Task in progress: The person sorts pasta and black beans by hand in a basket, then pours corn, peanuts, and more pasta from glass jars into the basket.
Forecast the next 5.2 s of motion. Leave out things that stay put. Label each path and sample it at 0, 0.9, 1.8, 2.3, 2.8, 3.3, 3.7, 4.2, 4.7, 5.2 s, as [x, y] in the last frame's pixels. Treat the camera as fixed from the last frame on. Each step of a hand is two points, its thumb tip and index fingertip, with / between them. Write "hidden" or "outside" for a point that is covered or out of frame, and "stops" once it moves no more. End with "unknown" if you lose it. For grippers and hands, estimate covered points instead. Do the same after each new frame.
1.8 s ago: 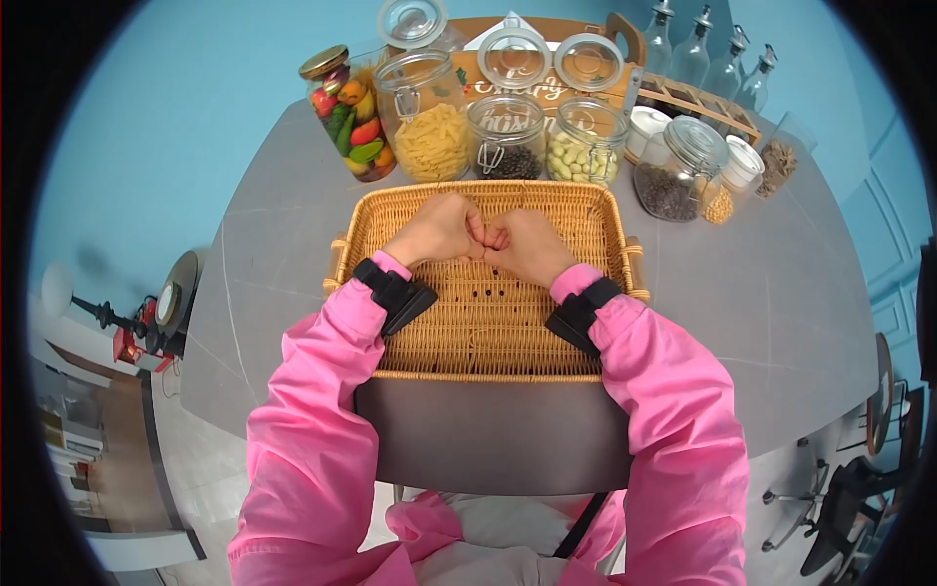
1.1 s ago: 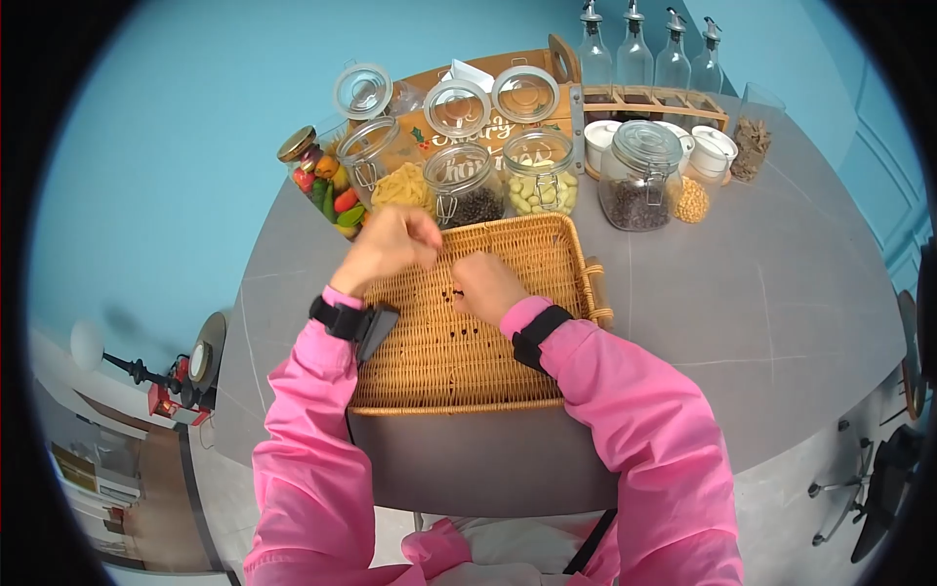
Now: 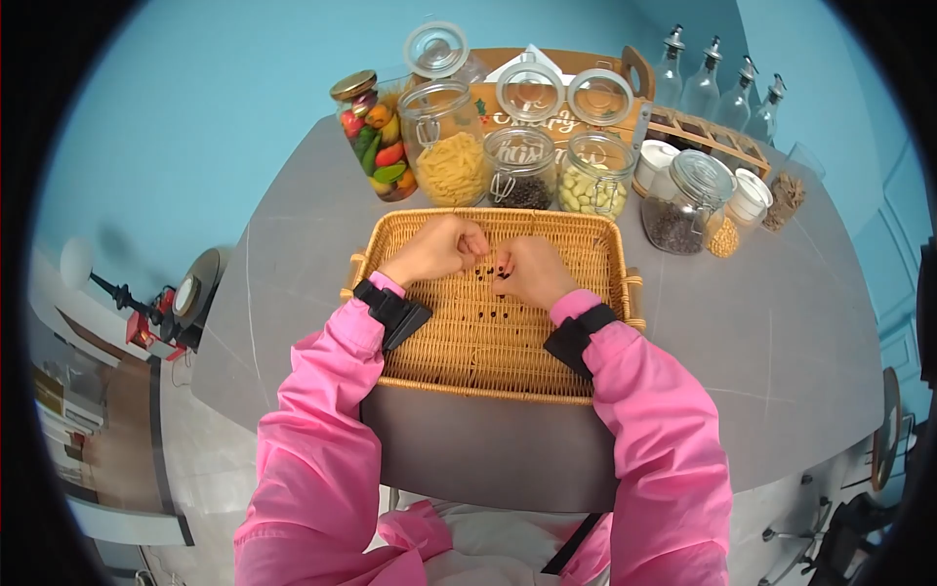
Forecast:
left hand: [474, 257]/[482, 249] [474, 290]/[486, 272] [479, 275]/[479, 274] [478, 273]/[480, 269] [479, 279]/[481, 269] [486, 277]/[485, 265] [491, 274]/[487, 258] [486, 271]/[485, 262] [517, 153]/[513, 143] [518, 150]/[516, 150]
right hand: [499, 284]/[506, 270] [503, 286]/[504, 273] [518, 150]/[513, 147] [510, 181]/[511, 173] [499, 301]/[510, 285] [501, 296]/[502, 283] [502, 297]/[506, 283] [506, 302]/[511, 279] stops

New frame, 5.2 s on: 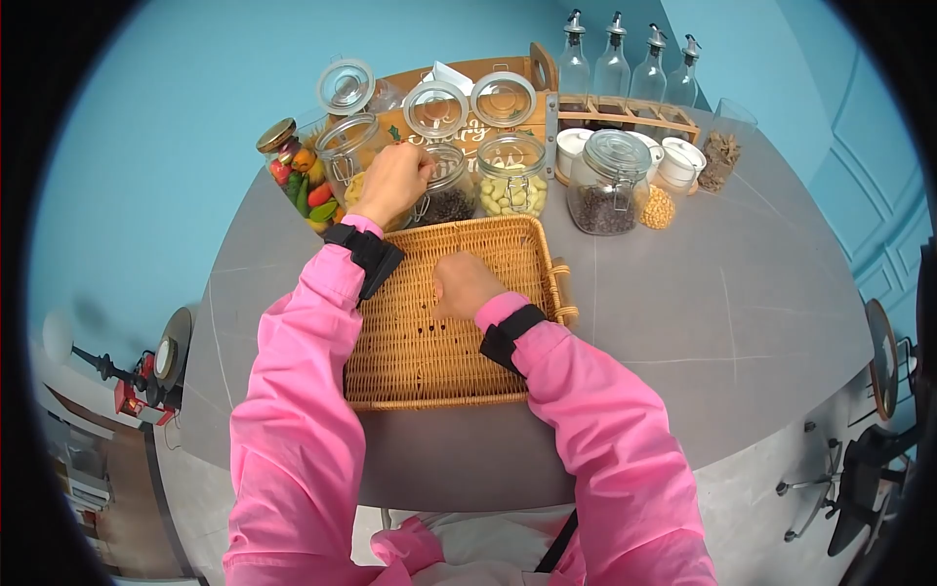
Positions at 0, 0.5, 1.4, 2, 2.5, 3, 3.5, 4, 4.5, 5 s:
left hand: [427, 169]/[426, 169] [411, 323]/[418, 313] [421, 330]/[425, 322] [423, 331]/[419, 322] [404, 293]/[403, 286] [416, 309]/[412, 303] [419, 328]/[421, 320] [421, 329]/[422, 321] [416, 167]/[414, 166] [413, 190]/[415, 186]
right hand: [438, 310]/[448, 293] [446, 311]/[450, 300] [434, 230]/[438, 225] [417, 166]/[424, 165] [439, 314]/[441, 307] [443, 325]/[448, 322] [440, 319]/[444, 309] [449, 311]/[457, 299] stops

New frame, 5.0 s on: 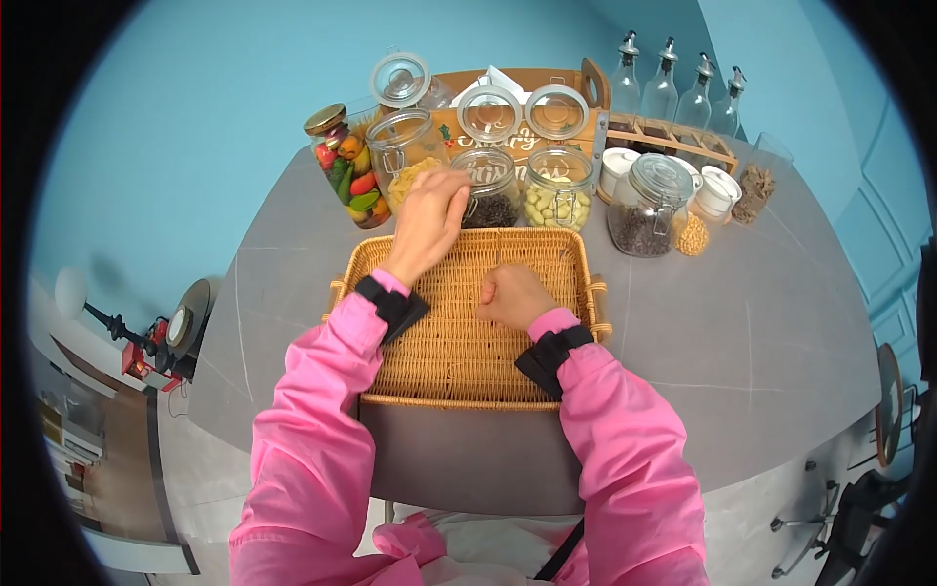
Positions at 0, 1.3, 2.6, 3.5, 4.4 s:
clear plastic corn cup: [694, 229] [694, 229] [690, 211] [692, 204] [521, 299]
left hand: [466, 192]/[468, 188] [463, 248]/[456, 254] [466, 253]/[461, 258] [466, 255]/[462, 262] [424, 271]/[425, 268]
right hand: [483, 314]/[493, 306] [489, 181]/[496, 177] [662, 225]/[700, 207] [680, 213]/[720, 203] [557, 341]/[535, 255]

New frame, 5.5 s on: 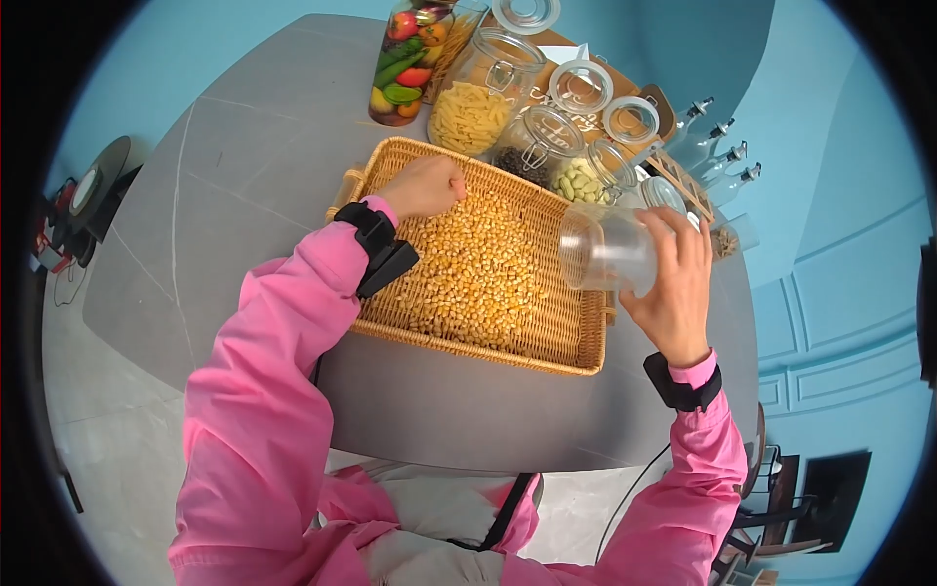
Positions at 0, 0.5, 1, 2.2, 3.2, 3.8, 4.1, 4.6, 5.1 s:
clear plastic corn cup: [609, 249] [672, 286] [664, 260] [659, 253] stops
short clip-top glass peanut jar: [590, 176] [590, 176] [590, 176] [600, 184] [677, 212] [600, 249] [590, 234] [605, 198] [655, 179]
left hand: [452, 193]/[455, 197] [454, 197]/[455, 198] [452, 197]/[455, 198] [610, 202]/[614, 186] [683, 274]/[698, 265] [649, 200]/[604, 153] [594, 193]/[571, 149] [594, 160]/[576, 87] [705, 68]/[678, 46]
right hand: [647, 278]/[641, 220] [653, 292]/[684, 285] [651, 261]/[677, 254] [636, 257]/[640, 255] [725, 261]/[669, 211] [650, 253]/[626, 229] [612, 244]/[629, 210] [613, 227]/[653, 175] [703, 197]/[637, 179]

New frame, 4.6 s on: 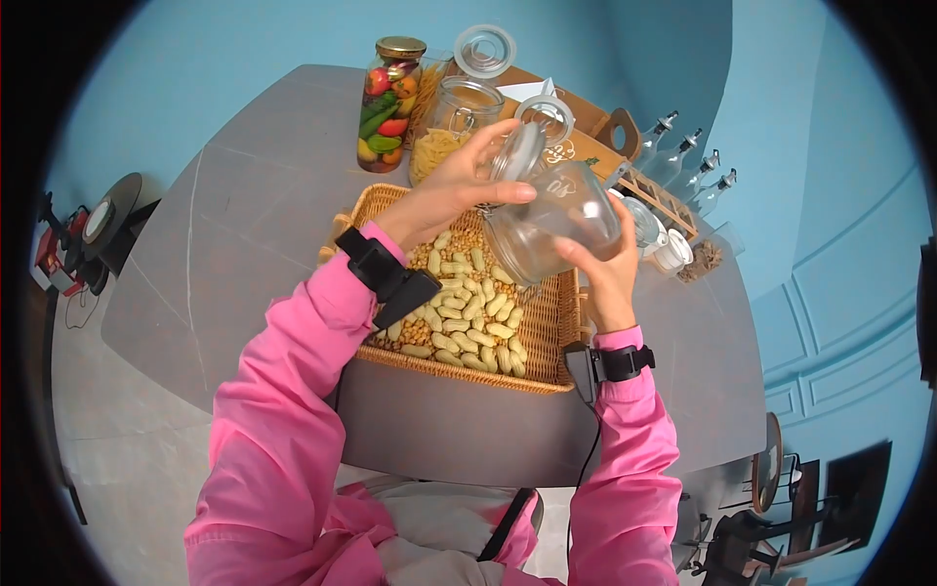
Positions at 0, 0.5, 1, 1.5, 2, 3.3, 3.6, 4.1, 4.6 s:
short clip-top glass peanut jar: [553, 221] [609, 198] [618, 196] [596, 200] [585, 202] stops
tall clip-top glass pasta jar: [452, 132] [452, 132] [452, 132] [452, 132] [452, 132] [463, 111] [559, 55] [586, 214] [592, 237]
left hand: [529, 188]/[518, 124] [634, 82]/[610, 67] [627, 105]/[611, 90] [620, 138]/[623, 121] [613, 149]/[606, 123] [511, 12]/[519, 3] outside [536, 60]/[553, 49] [458, 169]/[472, 161]
right hand: [557, 246]/[597, 193] [655, 207]/[592, 201] [603, 238]/[616, 225] [590, 222]/[596, 221] [575, 214]/[583, 215] [558, 281]/[542, 284] [569, 200]/[476, 205] [643, 246]/[592, 220] [624, 253]/[630, 235]

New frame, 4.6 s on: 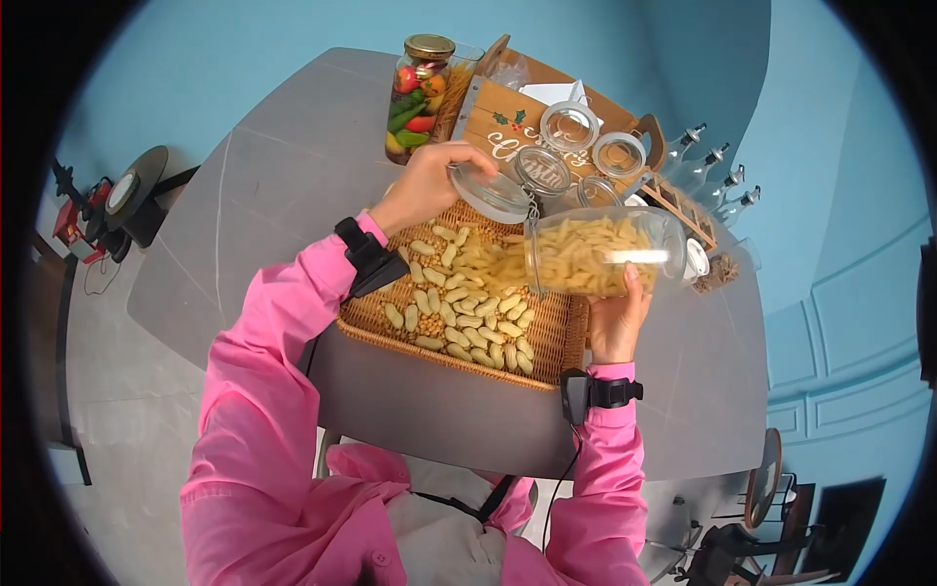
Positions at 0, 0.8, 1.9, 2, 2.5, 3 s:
tall clip-top glass pasta jar: [603, 252] [627, 187] [500, 123] stops
left hand: [479, 179]/[492, 172] [464, 74]/[478, 50] [525, 35]/[525, 17] [529, 39]/[529, 20] [530, 44]/[533, 29] [511, 44]/[520, 31]
right hand: [632, 271]/[641, 252] [668, 222]/[657, 200] [487, 157]/[498, 138] [483, 163]/[493, 146] [494, 139]/[508, 128] [519, 167]/[537, 131]

